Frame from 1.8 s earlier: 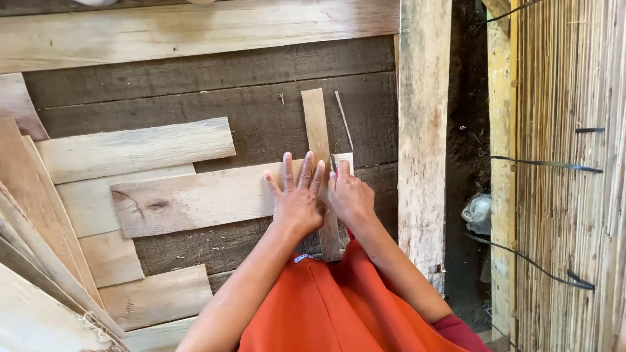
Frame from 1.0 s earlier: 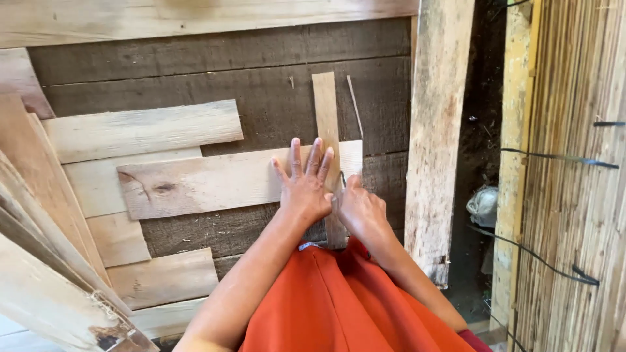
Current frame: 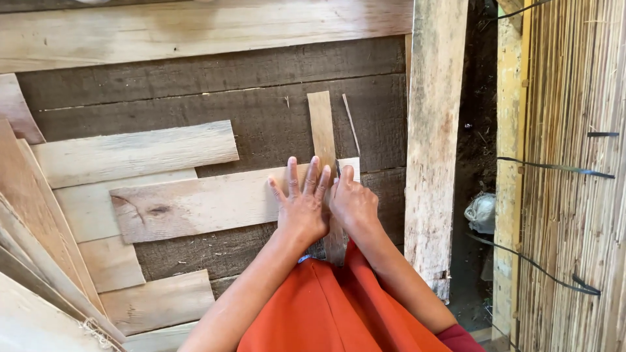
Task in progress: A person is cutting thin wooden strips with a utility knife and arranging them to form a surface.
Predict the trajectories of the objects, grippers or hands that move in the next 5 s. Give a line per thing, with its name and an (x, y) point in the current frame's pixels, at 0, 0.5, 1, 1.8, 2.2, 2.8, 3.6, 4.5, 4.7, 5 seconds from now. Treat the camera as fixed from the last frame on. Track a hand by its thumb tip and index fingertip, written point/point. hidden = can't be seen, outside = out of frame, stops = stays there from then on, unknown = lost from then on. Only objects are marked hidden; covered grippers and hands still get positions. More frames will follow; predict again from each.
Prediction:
light veneer piece with a knot: (227, 201) (227, 201) (227, 201) (231, 196) (226, 213) (250, 258) (212, 270) (231, 205) (240, 138) (217, 125)
narrow wooden straightedge strip: (327, 176) (328, 174) (326, 178) (368, 167) (375, 158) stops
red utility knife: (339, 178) (340, 193) hidden hidden hidden (371, 262) stops
small rectangular veneer offcut: hidden hidden hidden hidden hidden (374, 215) (356, 211) (343, 227) stops
left hand: (326, 218)/(326, 171) (325, 215)/(327, 170) (331, 217)/(326, 170) (313, 190)/(306, 163) (307, 179)/(312, 174) (359, 223)/(347, 215) (342, 215)/(321, 212) (328, 211)/(323, 192) (286, 197)/(275, 205) (268, 162)/(270, 161)
right hand: (336, 183)/(343, 182) (338, 201)/(344, 203) (346, 239)/(353, 239) (347, 218)/(369, 195) (365, 207)/(375, 189) (380, 205)/(355, 202) (345, 221)/(355, 213) (361, 203)/(360, 184) (359, 161)/(361, 143) (350, 141)/(350, 127)

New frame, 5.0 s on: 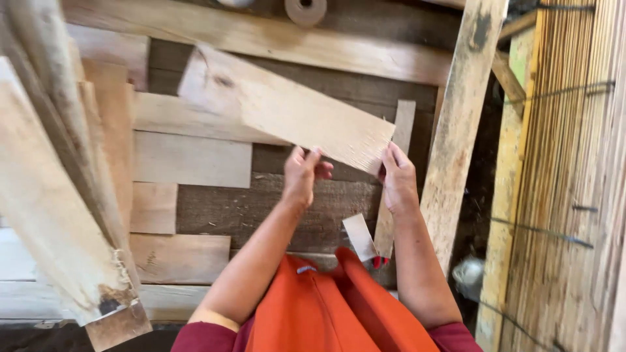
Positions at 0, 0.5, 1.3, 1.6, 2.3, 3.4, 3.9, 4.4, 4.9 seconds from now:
light veneer piece with a knot: (288, 110) (289, 102) (260, 99) (274, 92) (288, 84) (278, 73) (267, 69) (249, 63) (241, 63)
narrow wooden straightedge strip: (394, 176) (377, 190) (393, 141) stops
red utility knife: (379, 261) (386, 231) (383, 178) (398, 186) (391, 134) (322, 112) (311, 109) (302, 94) (297, 93)
left hand: (316, 150)/(316, 151) (333, 155)/(333, 158) (312, 149)/(313, 155) (315, 142)/(316, 146) (312, 126)/(314, 123) (288, 112)/(282, 106) (284, 111)/(276, 98) (284, 111)/(272, 92) (264, 94)/(254, 78)
right hand: (386, 150)/(385, 141) (399, 219)/(396, 200) (359, 183)/(379, 179) (385, 178)/(394, 180) (378, 121)/(388, 109) (318, 117)/(321, 113) (309, 111)/(312, 110) (302, 98)/(306, 97) (296, 94)/(302, 96)

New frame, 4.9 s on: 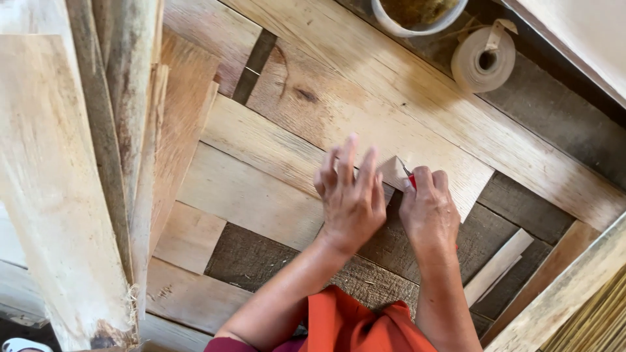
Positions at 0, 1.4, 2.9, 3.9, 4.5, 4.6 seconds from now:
light veneer piece with a knot: (370, 129) (361, 128) (342, 128) (351, 127) (357, 128) (356, 129)
red utility knife: (413, 182) (405, 178) (428, 188) (424, 196) (419, 179) (418, 182)
left hand: (376, 173)/(374, 150) (349, 136)/(318, 101) (348, 133)/(323, 102) (349, 139)/(334, 100) (360, 144)/(362, 86) (359, 146)/(361, 88)
right hand: (410, 180)/(412, 179) (397, 178)/(407, 173) (424, 187)/(429, 182) (408, 190)/(417, 180) (400, 166)/(427, 141) (398, 170)/(426, 144)

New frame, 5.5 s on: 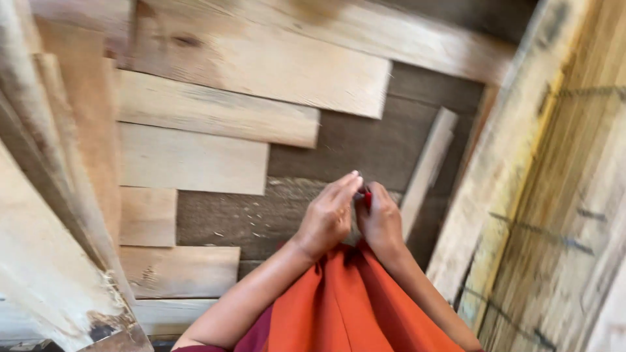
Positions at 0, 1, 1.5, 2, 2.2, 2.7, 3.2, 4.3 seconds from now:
narrow wooden straightedge strip: (424, 176) (405, 212) (396, 207) (396, 207) (396, 207) (376, 214) (381, 228) (399, 241)
red utility knife: (367, 198) (405, 237) (434, 187) (415, 255) (424, 273) (393, 281) (428, 303) (452, 292)
small rectangular veneer offcut: hidden (369, 260) (379, 258) (392, 243) (407, 251) (377, 258) (410, 289) (413, 306)
thin wood sliver: (447, 178) (447, 178) (438, 167) (397, 228) (418, 235) (386, 241) (422, 270) (417, 273)
long veneer strip with a dark stain: (501, 142) (501, 142) (501, 142) (501, 142) (501, 142) (501, 142) (501, 142) (507, 225)
left hand: (349, 196)/(363, 180) (363, 258)/(366, 243) (371, 249)/(378, 233) (382, 232)/(382, 218) (372, 241)/(369, 229) (368, 258)/(370, 246) (366, 274)/(371, 264) (394, 278)/(400, 269)
right hand: (359, 197)/(363, 194) (386, 244)/(407, 233) (427, 190)/(439, 193) (401, 254)/(403, 249) (417, 264)/(423, 247) (382, 266)/(383, 256) (417, 300)/(423, 288) (454, 287)/(461, 281)

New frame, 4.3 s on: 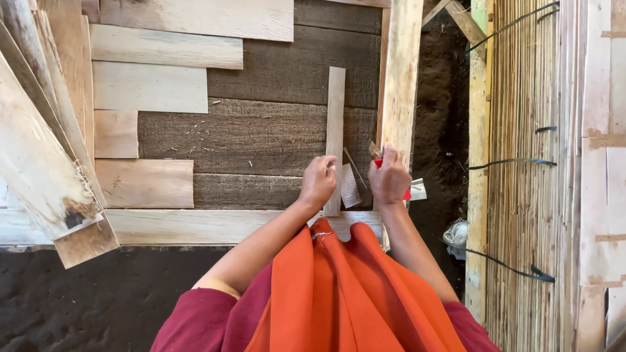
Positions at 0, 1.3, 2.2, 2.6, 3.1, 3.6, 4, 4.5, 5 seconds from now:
narrow wooden straightedge strip: (335, 142) (335, 147) (335, 147) (334, 153) (400, 155) (393, 94) (344, 105) (335, 115) (337, 119)
red utility knife: (381, 166) (384, 180) (374, 176) (345, 165) (362, 185) (372, 165) (356, 158) (355, 157) (357, 152)
long veneer strip with a dark stain: (402, 83) (241, 100) (345, 112) (344, 118) (333, 105) (337, 132) (353, 142) stops
left hand: (332, 170)/(336, 161) (352, 138)/(336, 165) (313, 128)/(312, 142) (316, 137)/(321, 149) (316, 129)/(323, 137) (337, 147)/(344, 152) (341, 154)/(347, 161) (340, 155)/(358, 170) (309, 152)/(296, 118)
right hand: (381, 160)/(386, 153) (411, 146)/(404, 161) (361, 161)/(379, 146) (339, 161)/(346, 161) (376, 157)/(369, 163) (353, 160)/(371, 143) (343, 161)/(359, 140) stops

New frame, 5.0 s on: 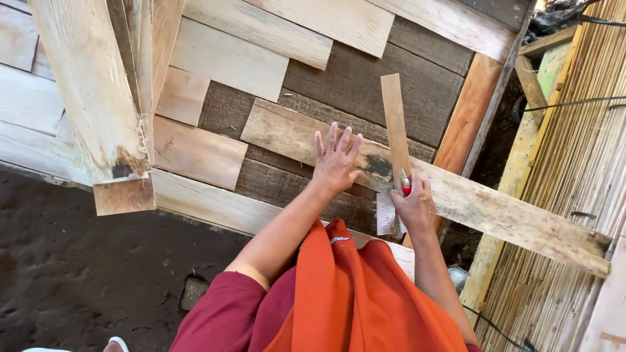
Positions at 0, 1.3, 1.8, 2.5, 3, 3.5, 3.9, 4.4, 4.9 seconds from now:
narrow wooden straightedge strip: (398, 152) (564, 200) (432, 164) (418, 170) (418, 170) (407, 168) (416, 149) (378, 134) (379, 136)
red utility knife: (406, 189) (475, 218) (416, 206) (416, 190) (410, 196) (395, 192) (401, 185) (375, 174) (373, 175)
long veneer strip with a dark stain: (416, 183) (471, 148) (490, 148) (281, 38) (164, 95) (160, 89) (171, 85) (179, 90) (182, 90)
left hand: (361, 175)/(359, 139) (384, 166)/(394, 157) (420, 178)/(437, 161) (371, 180)/(372, 176) (332, 167)/(330, 163) (318, 153)/(319, 153) (322, 148)/(322, 150) (324, 143)/(322, 150) (362, 151)/(362, 143)
right hand: (393, 195)/(410, 175) (470, 195)/(501, 188) (405, 196)/(409, 187) (406, 175)/(410, 167) (402, 186)/(409, 184) (373, 184)/(400, 190) (378, 172)/(409, 174) (354, 172)/(378, 161) (353, 176)/(376, 164)

